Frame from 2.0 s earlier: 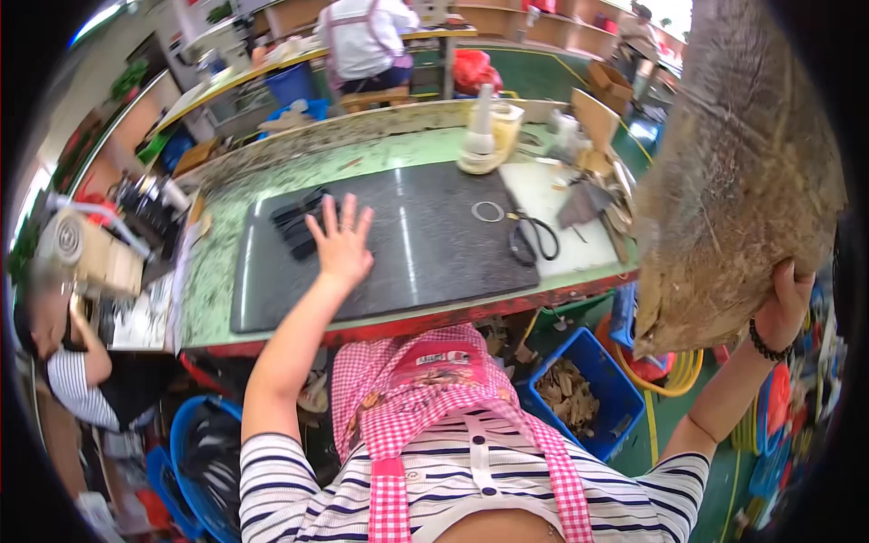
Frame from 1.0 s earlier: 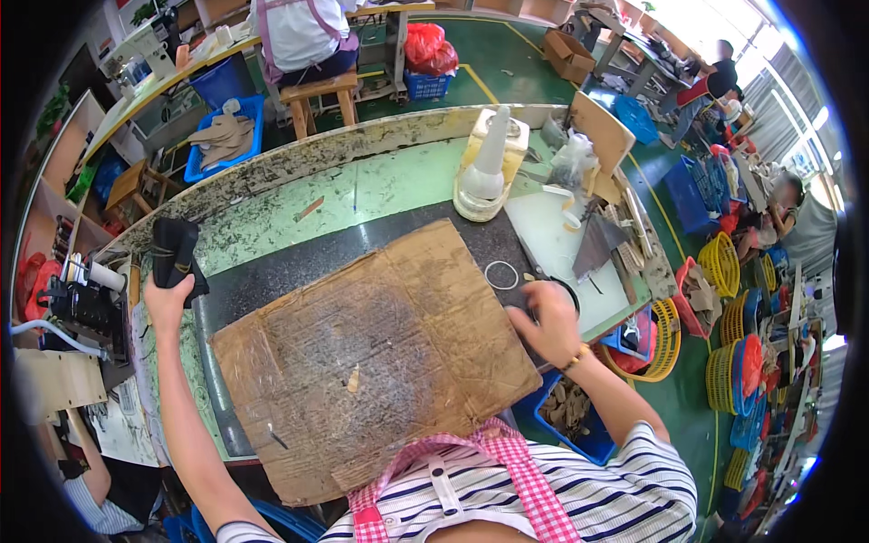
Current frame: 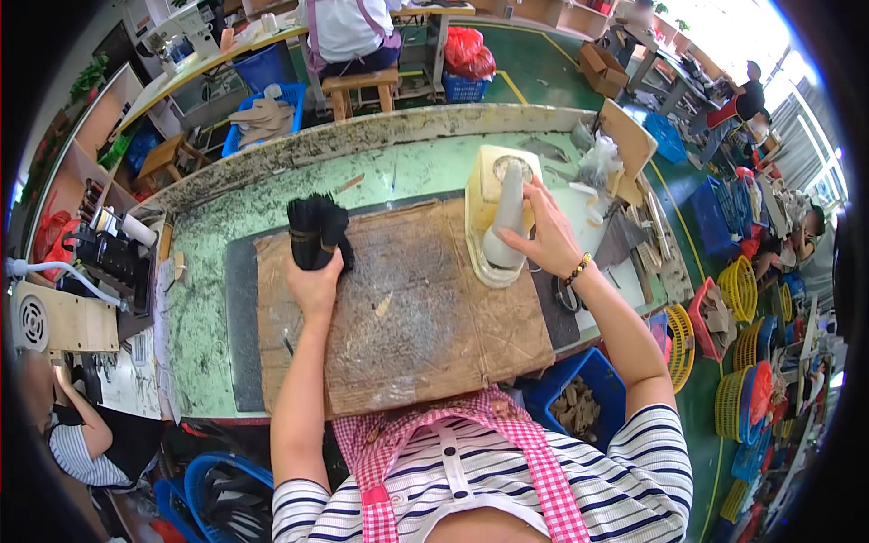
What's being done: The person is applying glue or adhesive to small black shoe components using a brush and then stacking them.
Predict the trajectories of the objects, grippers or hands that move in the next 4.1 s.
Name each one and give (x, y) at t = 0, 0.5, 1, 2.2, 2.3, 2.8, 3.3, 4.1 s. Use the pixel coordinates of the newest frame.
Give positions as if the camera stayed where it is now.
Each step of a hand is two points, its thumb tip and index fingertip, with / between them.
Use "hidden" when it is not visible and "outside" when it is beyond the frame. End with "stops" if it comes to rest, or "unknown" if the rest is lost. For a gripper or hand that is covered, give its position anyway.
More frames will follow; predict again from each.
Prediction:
grey cone cap: (506, 221) (552, 142) (535, 161) stops
banded bundle of wide black strips: (307, 228) (336, 207) (339, 236) stops
banded bundle of thin black strips: hidden (354, 259) (375, 308) (418, 230) stops
thick stack of wide black strips: hidden (347, 233) (383, 272) (357, 303) (360, 308) (349, 319) (359, 319) (359, 279)
yellow rubber band: hidden hidden (391, 270) (355, 304) (360, 307) (419, 195) stops
left hand: (336, 249)/(314, 244) (323, 272)/(318, 230) (376, 321)/(346, 261) (379, 338)/(370, 312) (381, 343)/(370, 319) (356, 345)/(359, 332) (330, 314)/(372, 324) (360, 304)/(356, 276)
right hand: (503, 218)/(525, 197) (552, 142)/(564, 132) (410, 312)/(411, 296) (370, 311)/(375, 300) (378, 311)/(386, 303) (377, 284)/(373, 270) (377, 280)/(376, 273) (390, 266)/(398, 233)

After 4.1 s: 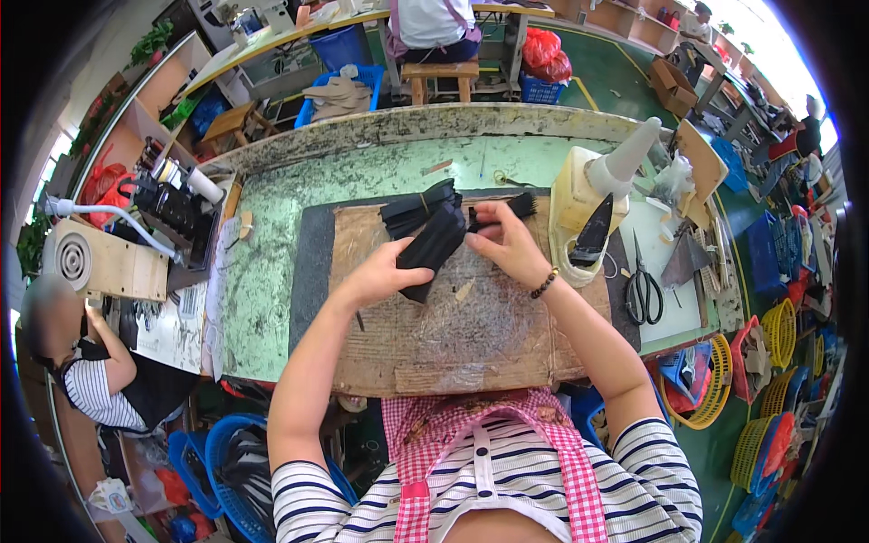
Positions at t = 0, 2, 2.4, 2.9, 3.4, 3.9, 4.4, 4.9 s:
black glue brush: (592, 232) (596, 282) (531, 288) (556, 327) (520, 268) (531, 260) (530, 276) (525, 265)
left hand: (431, 275)/(428, 248) (466, 366)/(472, 333) (466, 368)/(477, 337) (465, 368)/(480, 339) (467, 371)/(480, 345) (467, 350)/(475, 321) (465, 360)/(478, 324) (462, 363)/(482, 329)
right hand: (466, 241)/(476, 209) (607, 270)/(607, 268) (531, 296)/(531, 282) (548, 327)/(554, 316) (518, 275)/(524, 263) (522, 266)/(528, 257) (523, 285)/(529, 273) (512, 272)/(524, 257)

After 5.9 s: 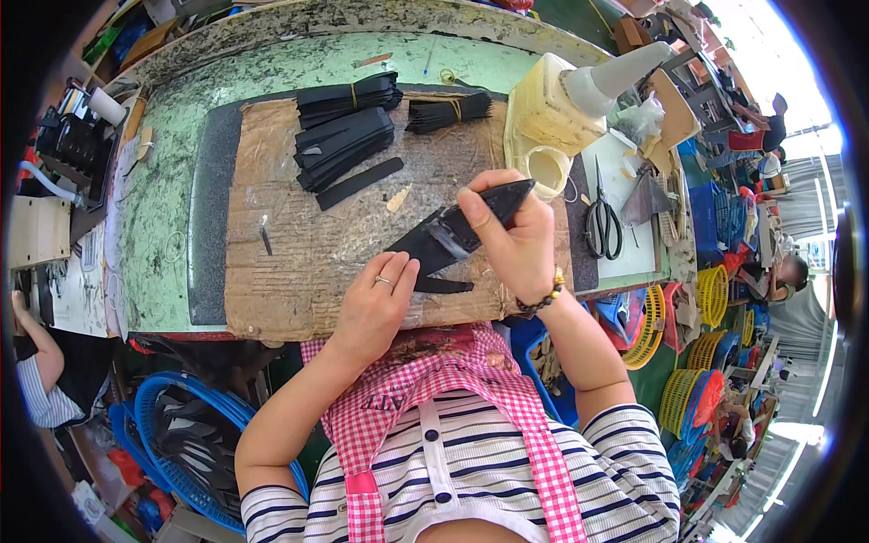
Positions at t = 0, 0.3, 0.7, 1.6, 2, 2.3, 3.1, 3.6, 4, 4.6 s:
black glue brush: (482, 217) (444, 232) (452, 260) (452, 229) (476, 287) (522, 272) (432, 209) (429, 210) (416, 203) (415, 197)
small batch of black strips: (426, 250) (422, 259) (424, 251) (429, 260) (428, 250) (427, 259) (407, 257) (407, 255) (401, 254) (410, 258)
left hand: (401, 295)/(410, 260) (405, 290)/(412, 264) (404, 292)/(410, 261) (398, 291)/(416, 268) (402, 268)/(391, 237) (402, 278)/(377, 260) (401, 278)/(369, 261) (400, 275)/(367, 261) (402, 271)/(368, 256) (378, 244)/(371, 256)
right hand: (463, 199)/(471, 193) (431, 207)/(441, 201) (444, 249)/(452, 242) (444, 216)/(451, 213) (466, 265)/(474, 264) (522, 244)/(524, 244) (422, 194)/(432, 191) (417, 192)/(429, 190) (406, 195)/(417, 190) (398, 186)/(413, 179)

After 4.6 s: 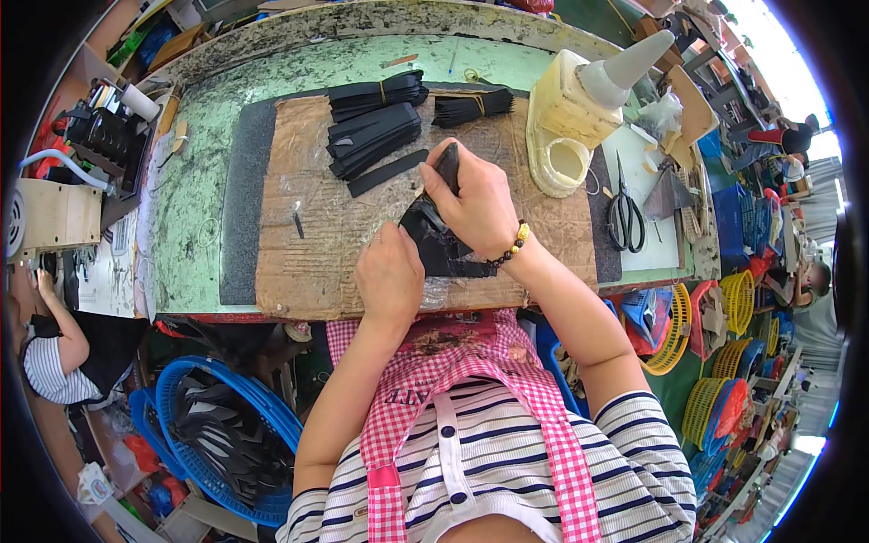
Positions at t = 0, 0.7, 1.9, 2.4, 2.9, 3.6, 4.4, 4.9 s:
black glue brush: (439, 183) (532, 157) (598, 162) (519, 221) (487, 242) (485, 262) (493, 196) (572, 187)
small batch of black strips: (434, 244) (446, 240) (245, 202) stops
small batch of black strips: hidden hidden (410, 240) (416, 266) (419, 268) (415, 272) (422, 274) (285, 229)
left hand: (405, 231)/(398, 243) (421, 229)/(405, 243) (367, 257)/(370, 234) (376, 295)/(394, 270) (375, 291)/(391, 272) (373, 293)/(389, 279) (391, 272)/(380, 256) (288, 235)/(269, 222)
right hand: (423, 173)/(437, 167) (533, 123)/(541, 127) (594, 145)/(601, 144) (512, 208)/(511, 208) (493, 252)/(494, 236) (477, 280)/(475, 260) (490, 210)/(490, 196) (572, 188)/(572, 181)

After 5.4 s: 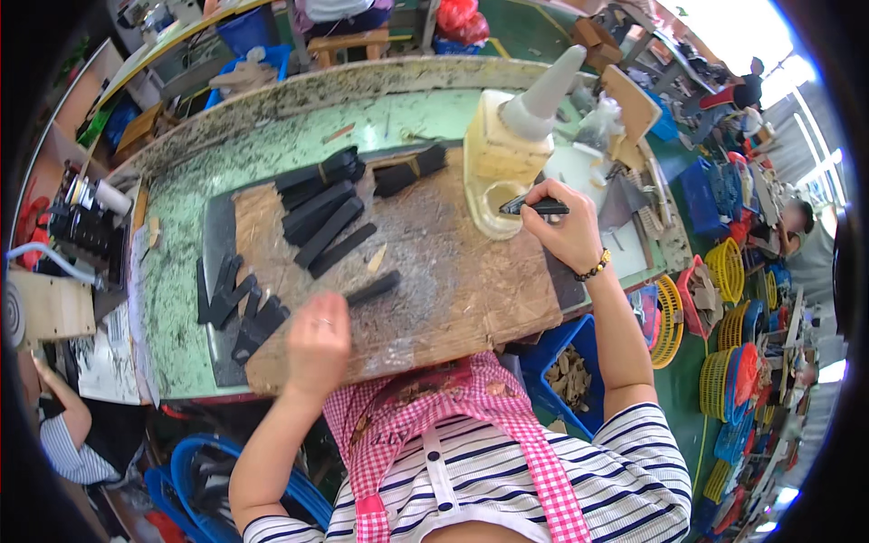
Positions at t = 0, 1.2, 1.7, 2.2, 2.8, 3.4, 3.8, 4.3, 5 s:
black glue brush: (534, 208) (437, 303) (425, 282) (421, 263) (412, 304) (530, 202) (533, 221) (394, 361) (453, 293)
small batch of black strips: (369, 289) (374, 322) (379, 323) (384, 325) (376, 327) (380, 326) (381, 326) (380, 322) (379, 331)
left hand: (337, 323)/(335, 296) (345, 358)/(357, 341) (347, 355)/(358, 342) (348, 350)/(364, 316) (354, 336)/(344, 312) (358, 341)/(340, 327) (359, 346)/(341, 330) (364, 341)/(340, 320) (352, 332)/(340, 331)
right hand: (531, 212)/(539, 204) (434, 323)/(437, 306) (429, 291)/(430, 280) (407, 251)/(413, 252) (404, 286)/(409, 278) (521, 181)/(526, 180) (523, 203)/(524, 204) (387, 355)/(383, 345) (453, 267)/(452, 266)

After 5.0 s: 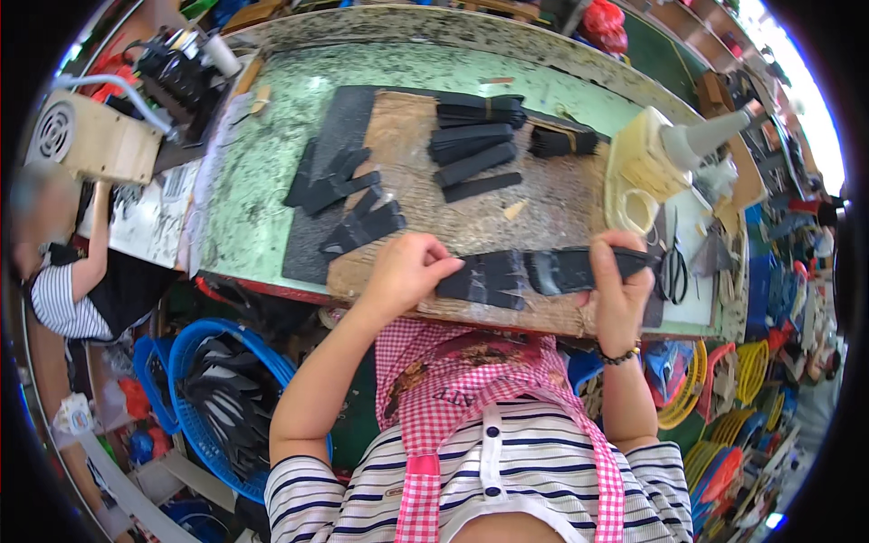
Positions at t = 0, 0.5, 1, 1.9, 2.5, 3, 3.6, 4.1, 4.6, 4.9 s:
black glue brush: (588, 267) (538, 267) (660, 263) (660, 238) (615, 245) (594, 251) (597, 247) (597, 245) (598, 241) (602, 234)
small batch of black strips: (482, 278) (476, 271) (363, 115) stops
left hand: (457, 269)/(441, 264) (453, 276)/(446, 252) (331, 127)/(313, 118) (443, 283)/(463, 253) (441, 297)/(462, 276) (471, 294)/(482, 267) (373, 234)/(357, 212) (383, 209)/(361, 213) (374, 197)/(355, 200) (324, 187)/(319, 169)
right hand: (599, 244)/(595, 243) (542, 251)/(542, 249) (683, 257)/(680, 251) (662, 221)/(660, 221) (621, 229)/(612, 231) (585, 247)/(587, 246) (598, 241)/(603, 245) (596, 235)/(602, 242) (600, 229)/(604, 237) (606, 220)/(610, 231)

